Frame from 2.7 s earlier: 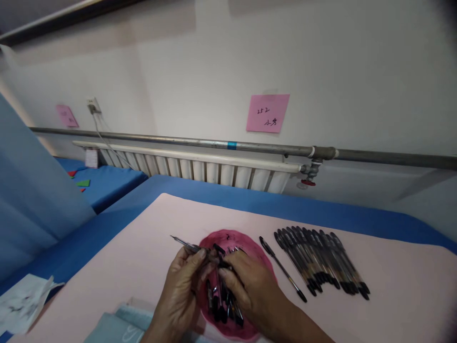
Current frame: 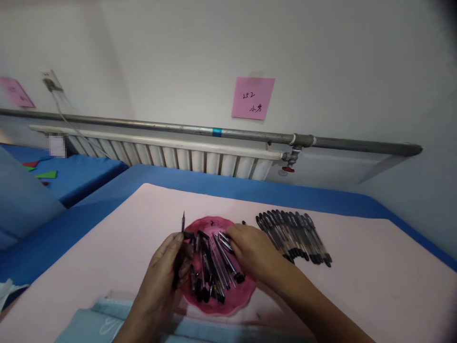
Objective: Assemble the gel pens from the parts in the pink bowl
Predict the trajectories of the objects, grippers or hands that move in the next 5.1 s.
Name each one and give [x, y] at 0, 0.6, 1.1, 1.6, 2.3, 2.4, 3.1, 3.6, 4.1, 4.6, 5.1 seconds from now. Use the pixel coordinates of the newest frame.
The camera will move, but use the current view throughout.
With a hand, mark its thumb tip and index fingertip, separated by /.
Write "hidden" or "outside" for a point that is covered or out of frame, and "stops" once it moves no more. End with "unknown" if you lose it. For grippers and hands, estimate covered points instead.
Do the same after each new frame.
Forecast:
clear gel pen barrel: [179, 252] [175, 251] [177, 252] [176, 251] [179, 253] [180, 252] [205, 261] [203, 263] [203, 261] [186, 253] [180, 256]
black rubber grip: hidden hidden hidden hidden hidden hidden [225, 221] [215, 234] [205, 241] [191, 238] [188, 235]
left hand: [185, 233]/[191, 245] [180, 231]/[188, 237] [183, 232]/[190, 237] [181, 232]/[189, 239] [186, 233]/[188, 248] [186, 233]/[188, 249] [211, 250]/[206, 267] [212, 250]/[209, 261] [216, 258]/[211, 241] [191, 237]/[195, 246] [189, 236]/[186, 247]
right hand: [234, 239]/[228, 245] [228, 257]/[222, 266] [219, 265]/[216, 268] [225, 256]/[222, 257] [209, 279]/[204, 279] [209, 280]/[204, 279] [225, 223]/[223, 217] [216, 235]/[217, 225] [210, 246]/[209, 231] [219, 233]/[217, 228] [226, 280]/[225, 289]

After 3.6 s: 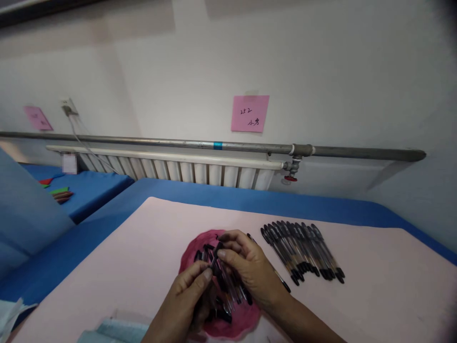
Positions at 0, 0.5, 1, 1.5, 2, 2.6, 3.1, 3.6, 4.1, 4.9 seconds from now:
clear gel pen barrel: [207, 280] [206, 278] [189, 270] [184, 272] [186, 275] [197, 282] stops
black rubber grip: [218, 249] [208, 257] [195, 253] [192, 251] [195, 254] [211, 264] [213, 268] [213, 264] stops
silver pen tip cone: hidden hidden hidden hidden hidden [221, 248] [221, 254] [218, 254] stops
left hand: [215, 266]/[213, 278] [220, 274]/[214, 256] [195, 253]/[199, 261] [192, 252]/[190, 263] [195, 253]/[193, 263] [210, 266]/[206, 277] [213, 268]/[211, 278] [211, 266]/[212, 272] [212, 264]/[210, 277] [213, 265]/[210, 276]
right hand: [219, 250]/[220, 240] [213, 262]/[212, 246] [222, 247]/[220, 243] [231, 299]/[230, 308] [228, 304]/[226, 308] [226, 248]/[222, 245] [223, 257]/[220, 244] [219, 254]/[216, 243] [218, 253]/[216, 251] [217, 259]/[216, 255]

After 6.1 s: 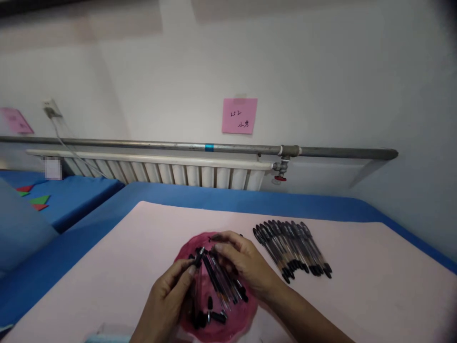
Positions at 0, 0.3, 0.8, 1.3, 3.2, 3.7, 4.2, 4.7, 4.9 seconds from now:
clear gel pen barrel: [183, 275] [182, 273] [163, 271] [183, 278] [310, 249] hidden hidden hidden hidden
black rubber grip: [192, 257] [189, 255] [166, 248] [191, 259] hidden hidden hidden hidden hidden
silver pen tip cone: [196, 247] [193, 244] [168, 234] [196, 246] hidden hidden hidden hidden hidden
right hand: [215, 246]/[211, 243] [223, 238]/[222, 240] [223, 243]/[219, 246] [219, 252]/[212, 245] [291, 231]/[284, 229] [225, 250]/[221, 261] [223, 276]/[216, 275] [205, 271]/[200, 276] [199, 274]/[193, 278]

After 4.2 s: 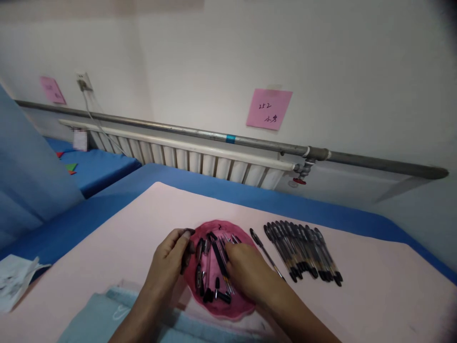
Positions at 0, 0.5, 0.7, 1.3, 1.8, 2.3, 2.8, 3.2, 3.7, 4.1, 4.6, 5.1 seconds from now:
black ink refill: hidden [206, 246] [204, 243] [187, 236] [164, 223] [163, 223] [163, 223] [201, 236] [186, 228] [183, 230] stops
clear gel pen barrel: hidden hidden hidden [209, 256] [197, 248] [198, 250] [198, 250] [195, 261] [193, 238] [188, 237] stops
left hand: [192, 231]/[196, 236] [208, 244]/[208, 251] [207, 242]/[201, 250] [190, 230]/[195, 234] [166, 217]/[169, 217] [165, 217]/[169, 217] [166, 217]/[169, 216] [196, 233]/[203, 228] [198, 233]/[200, 229] [193, 229]/[193, 224] [196, 235]/[194, 232] [196, 235]/[194, 235]
right hand: [232, 262]/[224, 261] [218, 255]/[213, 258] [213, 256]/[207, 258] [213, 262]/[207, 252] [219, 259]/[206, 261] [219, 261]/[206, 263] [216, 260]/[203, 263] [212, 253]/[204, 250] [212, 253]/[207, 257] [212, 271]/[204, 267] [209, 250]/[203, 251] [208, 249]/[205, 253]

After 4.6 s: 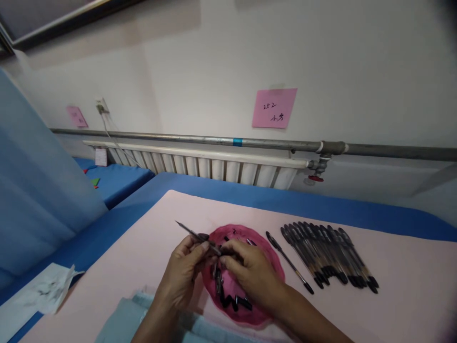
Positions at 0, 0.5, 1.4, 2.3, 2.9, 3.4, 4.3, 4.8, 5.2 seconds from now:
black ink refill: [196, 236] [195, 238] [197, 238] [196, 238] [194, 237] [196, 237] [196, 242] [204, 243] [218, 255]
clear gel pen barrel: [204, 243] [204, 243] [203, 243] [203, 244] [198, 242] [196, 244] [196, 249] [202, 250] [216, 261]
black pen end plug: [223, 252] [223, 254] [222, 256] [221, 256] [211, 262] [196, 272] [193, 276] [198, 279] hidden
left hand: [212, 241]/[209, 238] [211, 241]/[209, 241] [211, 241]/[210, 241] [210, 241]/[209, 242] [206, 240]/[206, 237] [203, 241]/[207, 236] [200, 233]/[205, 235] [208, 237]/[212, 244] [225, 247]/[222, 263]
right hand: [225, 256]/[219, 257] [224, 254]/[222, 259] [222, 261]/[218, 256] [222, 260]/[216, 256] [229, 265]/[227, 268] [228, 278]/[226, 281] [234, 255]/[228, 253] [231, 256]/[228, 262] [247, 223]/[248, 222]

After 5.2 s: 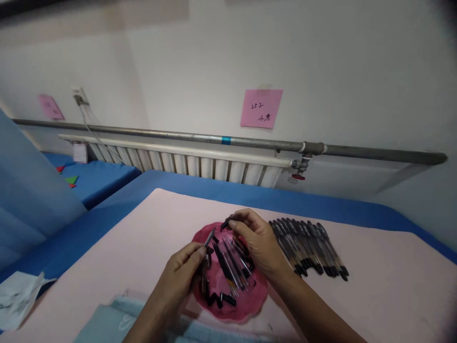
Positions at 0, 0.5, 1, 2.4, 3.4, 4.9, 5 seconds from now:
black ink refill: [203, 253] [206, 255] [205, 261] [192, 253] [204, 259] [203, 258] hidden
clear gel pen barrel: [200, 259] [201, 262] [201, 268] [188, 260] [200, 265] [199, 265] hidden
black rubber grip: [226, 224] [227, 225] [215, 241] [200, 236] [214, 245] [212, 245] hidden
left hand: [210, 245]/[207, 261] [212, 250]/[209, 266] [214, 256]/[213, 255] [200, 239]/[200, 247] [213, 248]/[214, 252] [211, 248]/[212, 252] unknown
right hand: [231, 220]/[233, 219] [231, 221]/[232, 221] [219, 237]/[220, 227] [210, 278]/[203, 282] [223, 231]/[224, 227] [216, 237]/[218, 236] [216, 236]/[218, 235]

